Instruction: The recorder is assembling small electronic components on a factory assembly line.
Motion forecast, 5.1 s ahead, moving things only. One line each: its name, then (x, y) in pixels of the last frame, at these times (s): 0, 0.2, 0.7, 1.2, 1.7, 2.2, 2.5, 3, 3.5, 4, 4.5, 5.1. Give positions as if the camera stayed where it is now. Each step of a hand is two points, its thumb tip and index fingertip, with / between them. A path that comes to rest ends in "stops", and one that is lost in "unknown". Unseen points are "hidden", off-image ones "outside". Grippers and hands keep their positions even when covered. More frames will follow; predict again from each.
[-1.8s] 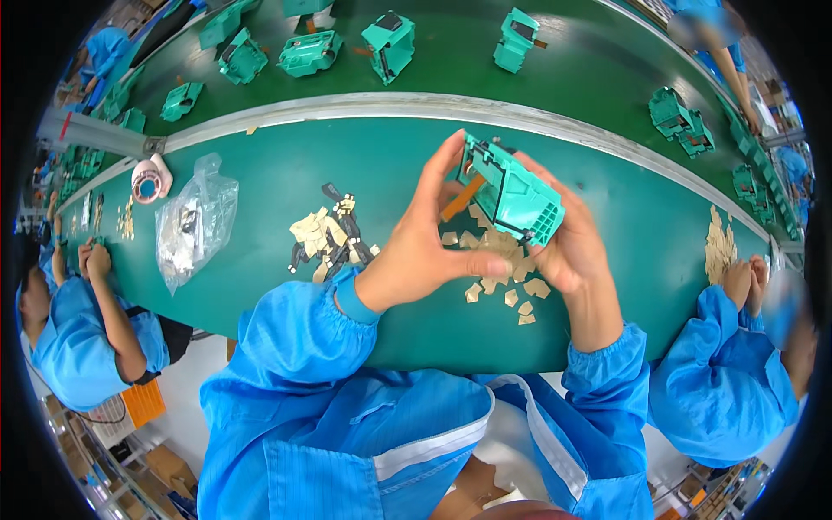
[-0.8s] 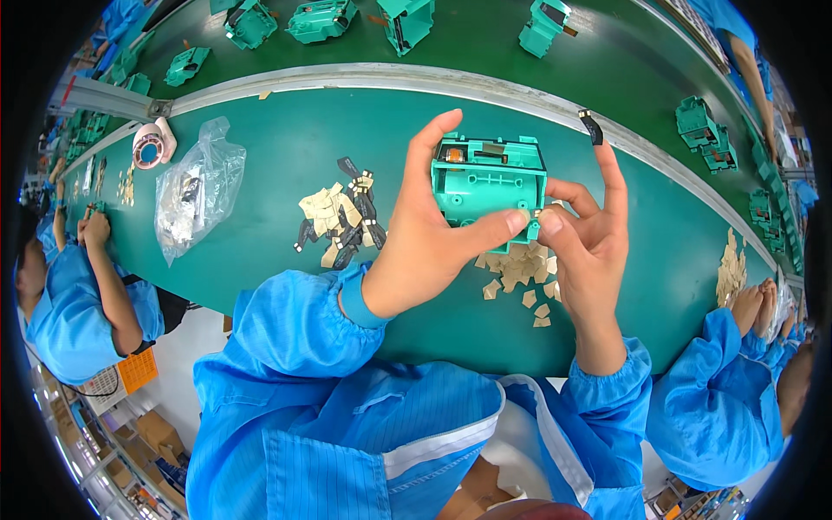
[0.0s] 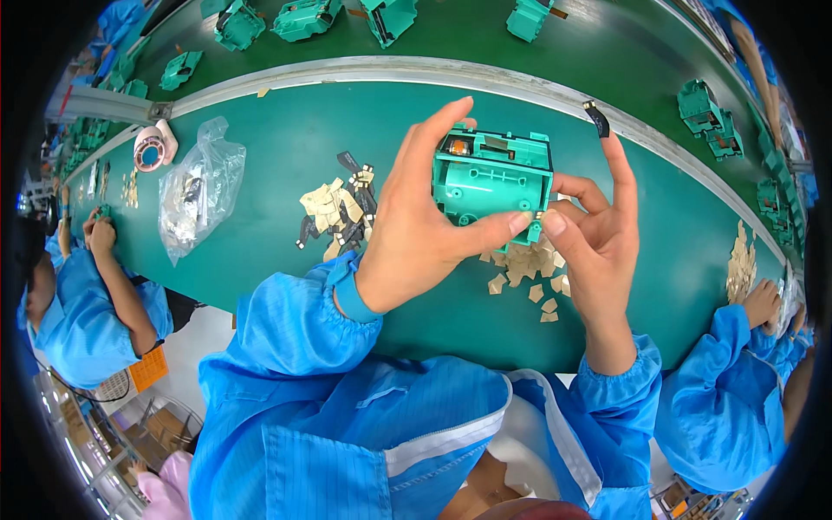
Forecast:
green plastic housing: (493, 182) (490, 185) (487, 193) (488, 195) (489, 198) (495, 198) (492, 195) (499, 209) (509, 203) (488, 179) (494, 180) (497, 182)
black adhesive flex antenna strip: (597, 118) (593, 116) (586, 118) (585, 116) (580, 118) (587, 116) (586, 116) (568, 117) (586, 123) (591, 206) (570, 213) (565, 211)
left hand: (510, 218)/(466, 106) (509, 224)/(484, 112) (509, 222)/(495, 150) (506, 224)/(494, 152) (509, 224)/(495, 155) (512, 226)/(493, 157) (510, 224)/(488, 156) (519, 244)/(506, 163) (528, 220)/(501, 150) (510, 202)/(483, 142) (516, 208)/(479, 140) unknown
right hand: (549, 213)/(605, 137) (546, 214)/(601, 136) (543, 214)/(592, 136) (542, 217)/(594, 134) (542, 221)/(591, 137) (541, 222)/(592, 134) (541, 222)/(594, 136) (558, 226)/(568, 137) (564, 214)/(583, 143) (590, 214)/(605, 204) (559, 223)/(578, 206) (550, 222)/(572, 204)

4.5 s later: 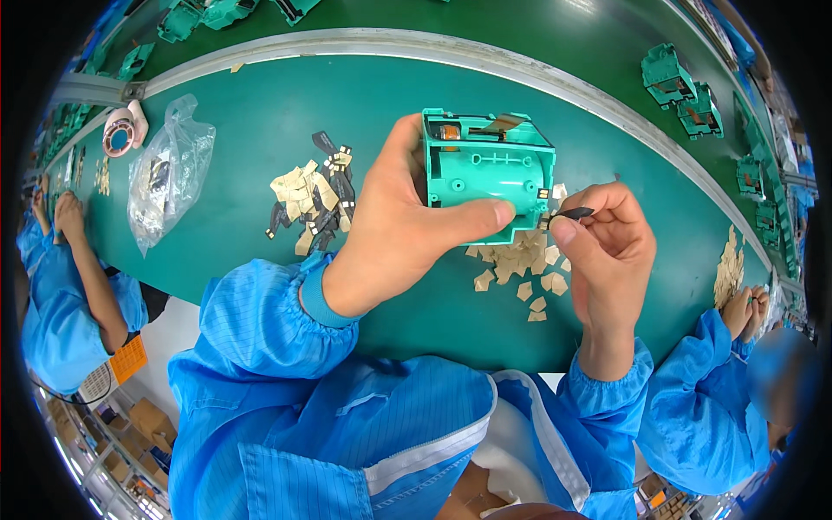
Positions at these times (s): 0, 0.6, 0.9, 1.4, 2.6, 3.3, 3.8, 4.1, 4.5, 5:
green plastic housing: (487, 173) (490, 175) (491, 176) (485, 174) (479, 178) (494, 170) (497, 167) (498, 176) (497, 175) (464, 44)
black adhesive flex antenna strip: (569, 214) (564, 211) (568, 215) (552, 216) (527, 233) (516, 216) (514, 214) (517, 223) (509, 211) hidden
right hand: (556, 224)/(578, 207) (546, 222)/(572, 204) (549, 219)/(576, 201) (571, 216)/(559, 204) (547, 228)/(549, 224) (556, 217)/(544, 208) (544, 230)/(558, 207) (547, 211)/(560, 205) (560, 207)/(545, 222) (622, 192)/(584, 190)

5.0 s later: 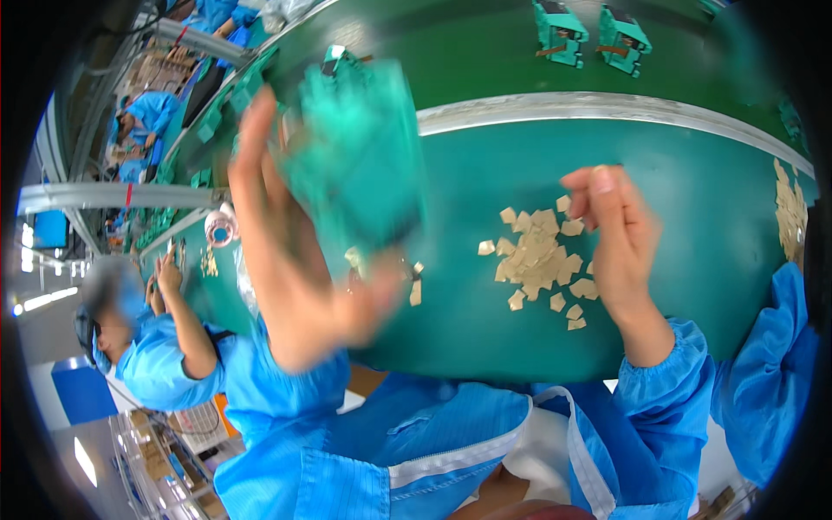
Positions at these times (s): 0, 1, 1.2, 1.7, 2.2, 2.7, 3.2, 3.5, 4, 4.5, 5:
green plastic housing: (358, 156) (313, 93) stops
black adhesive flex antenna strip: hidden hidden (440, 250) (505, 212) (505, 228) (518, 233) (518, 231) (513, 225) (522, 238) (510, 219) (527, 233)
left hand: (404, 240)/(274, 94) (367, 226)/(365, 216) (403, 246)/(404, 241) (497, 232)/(496, 208) (488, 229)/(496, 209) (500, 241)/(503, 228) (499, 244)/(498, 231) (484, 234)/(490, 214) (504, 247)/(508, 233) (485, 226)/(488, 210) (509, 250)/(515, 235)
right hand: (585, 179)/(557, 192) (552, 190)/(547, 197) (524, 217)/(513, 227) (520, 236)/(517, 227) (526, 230)/(521, 213) (523, 234)/(524, 226) (532, 232)/(527, 229) (535, 256)/(544, 242) (531, 236)/(528, 220) (539, 272)/(543, 263) (543, 256)/(528, 236)

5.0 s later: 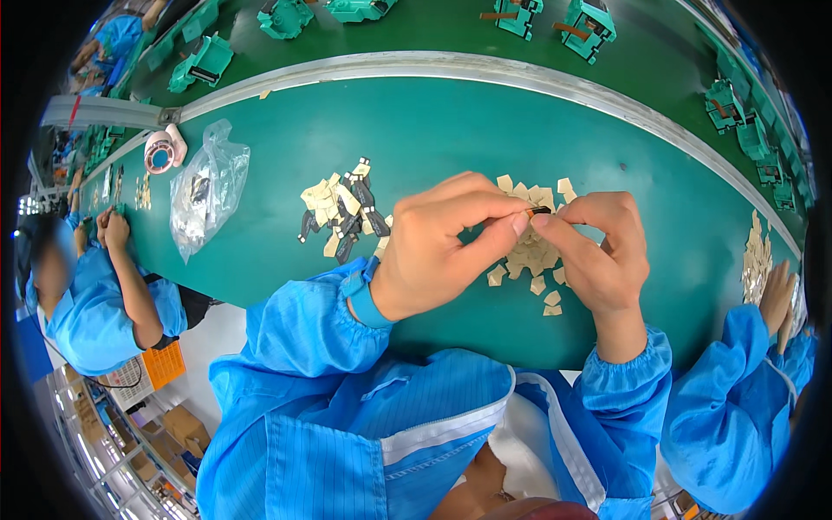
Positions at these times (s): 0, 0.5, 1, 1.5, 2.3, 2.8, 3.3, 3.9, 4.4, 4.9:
green plastic housing: (723, 103) (723, 103) (723, 103) (723, 103) (534, 172) (521, 175) (477, 157) (489, 159) stops
black adhesive flex antenna strip: (538, 211) (529, 226) (605, 191) (582, 148) (545, 93) (589, 76) (572, 194) (564, 197) stops
left hand: (514, 223)/(523, 209) (510, 221)/(516, 224) (501, 225)/(507, 214) (518, 231)/(509, 219) (523, 240)/(496, 98) (503, 207)/(471, 132) (493, 192)/(457, 126) (505, 202)/(456, 122) stops
right hand: (545, 237)/(543, 214) (546, 247)/(545, 222) (606, 199)/(620, 195) (714, 94)/(764, 107) (576, 134)/(555, 103) (559, 204)/(597, 87) (585, 192)/(601, 182) (555, 201)/(572, 181) unknown

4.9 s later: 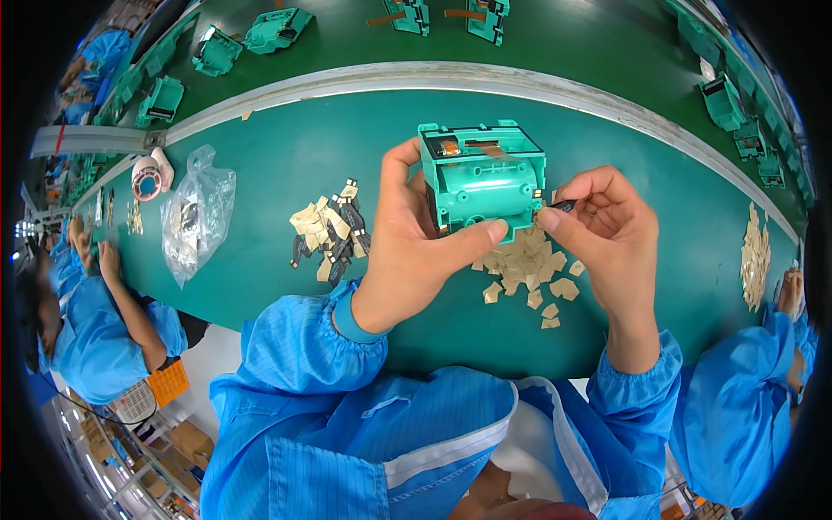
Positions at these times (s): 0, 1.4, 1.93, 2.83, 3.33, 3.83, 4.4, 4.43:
green plastic housing: (482, 179) (499, 186) (500, 187) (498, 179) (506, 192) (508, 193) (501, 194) (500, 194)
black adhesive flex antenna strip: (559, 207) (521, 223) (513, 239) (516, 233) (503, 236) (502, 237) (492, 234) (492, 233)
left hand: (500, 226)/(447, 139) (493, 236)/(466, 127) (500, 235)/(464, 126) (504, 235)/(453, 122) (489, 236)/(471, 141) (489, 238)/(473, 142) (464, 241)/(473, 143) (458, 238)/(475, 145)
right hand: (546, 213)/(562, 192) (534, 226)/(531, 209) (545, 234)/(544, 230) (540, 232)/(552, 222) (533, 229)/(540, 227) (529, 230)/(538, 230) (594, 179)/(591, 184) (593, 183)/(586, 188)

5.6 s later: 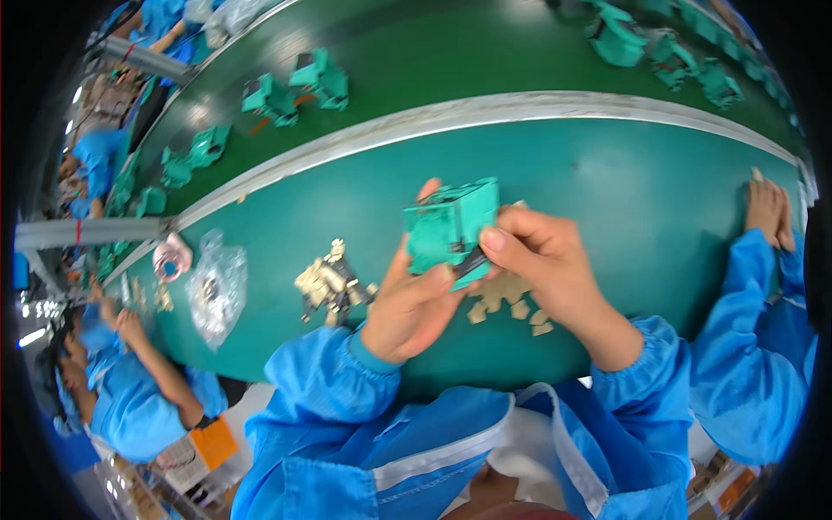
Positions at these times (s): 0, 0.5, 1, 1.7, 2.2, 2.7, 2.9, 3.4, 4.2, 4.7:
green plastic housing: (451, 231) (465, 80) (406, 64) stops
flex strip with cream paper backing: hidden hidden hidden hidden hidden (398, 242) (371, 244) stops
left hand: (446, 266)/(439, 188) (473, 270)/(389, 188) (520, 321)/(513, 304) (337, 265)/(329, 251) (334, 268)/(328, 254) (361, 252)/(378, 238) (324, 253)/(338, 233) (315, 264)/(329, 248) (448, 262)/(457, 245) (460, 264)/(467, 252)
right hand: (488, 233)/(490, 253) (499, 86)/(499, 78) (566, 106)/(554, 100) (579, 117)/(567, 116) (556, 140)/(551, 136) (495, 225)/(486, 220) (497, 226)/(489, 219) (498, 221)/(493, 215) (486, 268)/(483, 265) (485, 257)/(487, 246)

